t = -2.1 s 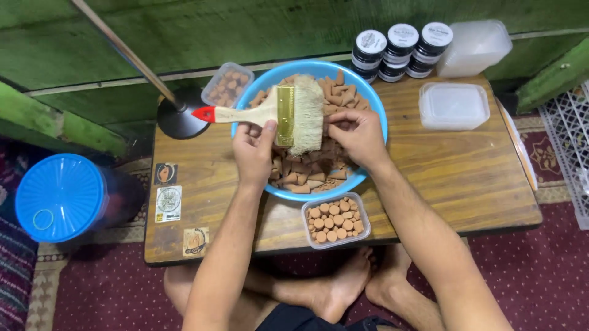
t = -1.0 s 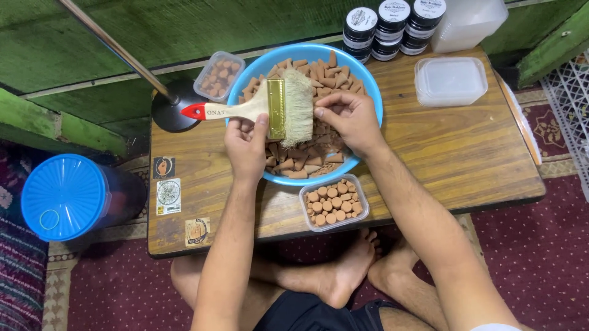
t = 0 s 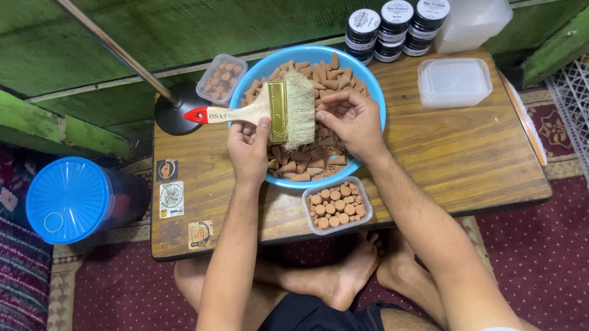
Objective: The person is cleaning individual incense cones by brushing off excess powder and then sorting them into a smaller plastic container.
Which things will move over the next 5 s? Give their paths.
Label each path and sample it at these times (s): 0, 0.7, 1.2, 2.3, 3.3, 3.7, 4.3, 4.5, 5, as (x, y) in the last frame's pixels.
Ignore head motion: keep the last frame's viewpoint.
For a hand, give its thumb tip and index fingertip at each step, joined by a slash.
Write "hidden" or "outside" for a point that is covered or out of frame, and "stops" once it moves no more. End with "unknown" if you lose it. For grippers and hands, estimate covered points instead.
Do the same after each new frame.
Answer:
tiny brown incense cone: (318, 109) (319, 109) (316, 115) (315, 123) (317, 123) (322, 117) (337, 175) (335, 189) hidden
right hand: (319, 114)/(324, 98) (321, 114)/(322, 105) (319, 120)/(319, 111) (318, 129)/(317, 118) (320, 129)/(319, 117) (322, 122)/(325, 105) (344, 179)/(338, 175) (346, 192)/(340, 186) (361, 170)/(356, 166)

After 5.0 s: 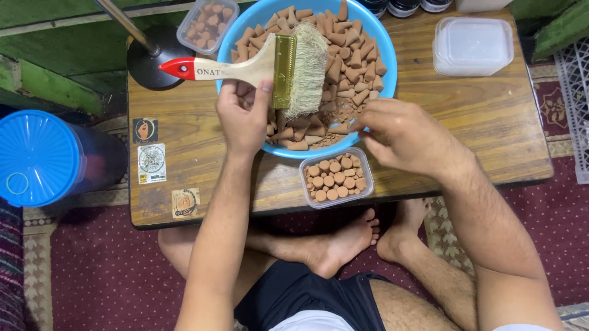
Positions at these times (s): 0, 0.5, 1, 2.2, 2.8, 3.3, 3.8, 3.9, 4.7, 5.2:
wide paintbrush with red-tipped handle: (270, 71) (253, 66) (251, 67) (254, 66) (261, 69) (257, 67) (261, 68) (266, 71) (258, 68) (252, 66)
tiny brown incense cone: hidden hidden hidden (331, 92) (328, 77) (326, 85) (324, 83) (332, 69) (331, 154) hidden
left hand: (266, 81)/(256, 77) (252, 74)/(242, 80) (251, 74)/(240, 74) (253, 74)/(243, 69) (260, 77)/(250, 70) (254, 71)/(244, 68) (260, 75)/(250, 72) (265, 78)/(254, 72) (256, 75)/(245, 69) (251, 71)/(241, 68)
right hand: (367, 138)/(362, 133) (357, 106)/(355, 102) (332, 115)/(332, 116) (339, 98)/(335, 87) (331, 81)/(332, 72) (332, 93)/(330, 81) (324, 92)/(329, 69) (332, 75)/(340, 51) (340, 159)/(334, 149) (349, 123)/(349, 117)

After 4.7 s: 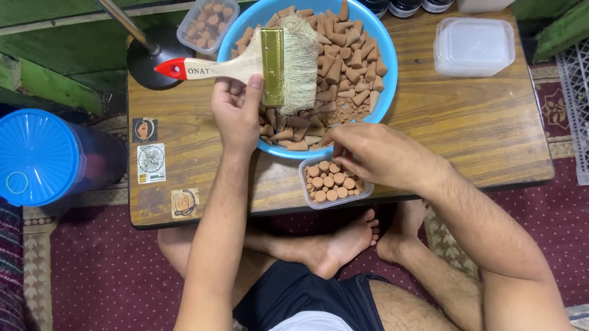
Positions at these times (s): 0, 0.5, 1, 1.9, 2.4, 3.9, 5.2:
right hand: (341, 160)/(334, 149) (350, 124)/(350, 118) (334, 119)/(334, 119) (330, 114)/(323, 115) (329, 118)/(327, 117) (331, 85)/(346, 69) (329, 88)/(330, 80)

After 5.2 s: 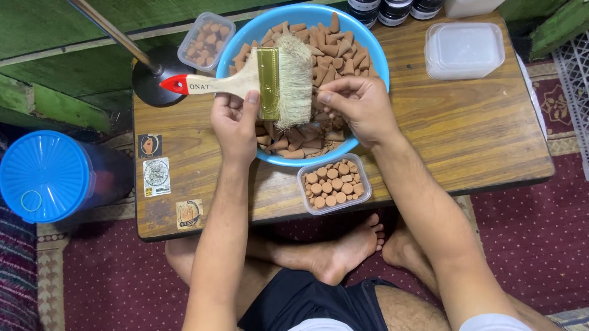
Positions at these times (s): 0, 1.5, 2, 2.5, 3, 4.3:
tiny brown incense cone: (318, 92) (317, 91) (314, 99) (320, 89) (312, 103) (312, 101)
right hand: (321, 96)/(321, 89) (320, 96)/(321, 87) (318, 103)/(315, 96) (322, 92)/(321, 85) (315, 109)/(313, 102) (318, 106)/(317, 94)

